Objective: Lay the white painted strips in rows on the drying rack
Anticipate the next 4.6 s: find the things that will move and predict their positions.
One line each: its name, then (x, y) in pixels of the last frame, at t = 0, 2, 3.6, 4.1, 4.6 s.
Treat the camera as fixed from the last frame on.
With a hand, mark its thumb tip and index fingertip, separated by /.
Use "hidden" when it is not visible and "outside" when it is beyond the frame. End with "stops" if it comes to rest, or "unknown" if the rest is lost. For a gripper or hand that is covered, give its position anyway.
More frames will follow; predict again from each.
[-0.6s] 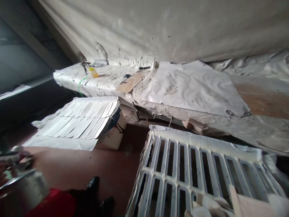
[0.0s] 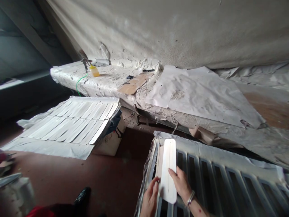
white strip with beige flap: (169, 171) (158, 163) stops
white strip with beige flap: hidden hidden (193, 192) (174, 167) hidden
left hand: (157, 183)/(158, 179) (159, 174)/(165, 156) (160, 181)/(167, 158) (164, 176)/(166, 157) (165, 170)/(167, 156)
right hand: (169, 168)/(169, 171) (160, 163)/(162, 169) (198, 190)/(202, 200) (177, 159)/(179, 163) unknown

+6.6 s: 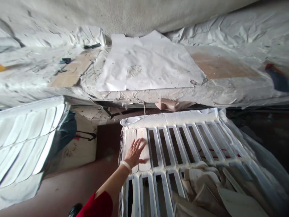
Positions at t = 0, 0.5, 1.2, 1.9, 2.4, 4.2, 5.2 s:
white strip with beige flap: hidden (170, 158) (161, 148) (154, 147) stops
white strip with beige flap: hidden hidden hidden hidden hidden (208, 150) (170, 148)
left hand: (143, 162)/(146, 143) (147, 162)/(146, 142) (148, 162)/(146, 141) (148, 153)/(147, 138) (150, 153)/(151, 140) (157, 158)/(157, 142) (162, 153)/(160, 140)

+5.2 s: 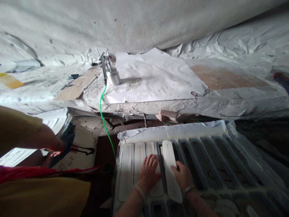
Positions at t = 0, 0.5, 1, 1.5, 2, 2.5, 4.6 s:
white strip with beige flap: (171, 171) (167, 168) stops
white strip with beige flap: hidden hidden hidden outside outside (260, 176) (180, 164)
left hand: (162, 176)/(160, 159) (163, 175)/(162, 158) (162, 174)/(163, 159) (166, 176)/(164, 160) (170, 178)/(166, 161) (173, 184)/(170, 162) (175, 171)/(179, 158)
right hand: (172, 165)/(176, 171) (168, 162)/(173, 167) (166, 160)/(172, 164) outside outside (259, 179)/(245, 169) unknown

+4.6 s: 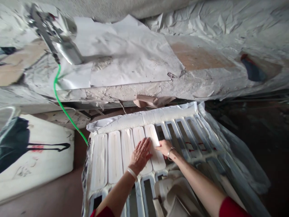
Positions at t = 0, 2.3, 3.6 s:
white strip with beige flap: hidden (256, 172) (171, 146)
left hand: (150, 154)/(152, 142) (183, 176)/(181, 170) (161, 153)/(163, 140)

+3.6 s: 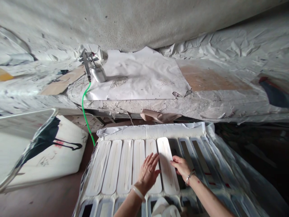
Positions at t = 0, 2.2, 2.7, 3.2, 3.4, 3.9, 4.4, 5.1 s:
white strip with beige flap: hidden hidden hidden (223, 188) (203, 171) (189, 167) (179, 163) (181, 163)
left hand: (156, 171)/(159, 157) (162, 176)/(161, 156) (166, 178)/(164, 156) (169, 172)/(167, 149) (170, 172)/(168, 149) (172, 167)/(170, 147) (174, 164)/(171, 147) (173, 164)/(176, 152)

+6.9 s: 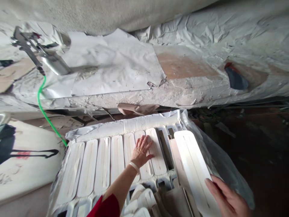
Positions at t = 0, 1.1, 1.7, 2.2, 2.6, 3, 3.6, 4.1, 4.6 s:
left hand: (153, 156)/(152, 141) (159, 150)/(157, 134) (161, 148)/(160, 135) (162, 149)/(161, 135) (162, 151)/(161, 136) (162, 152)/(161, 136) (162, 153)/(165, 143) (165, 156)/(165, 142) (167, 154)/(167, 141)

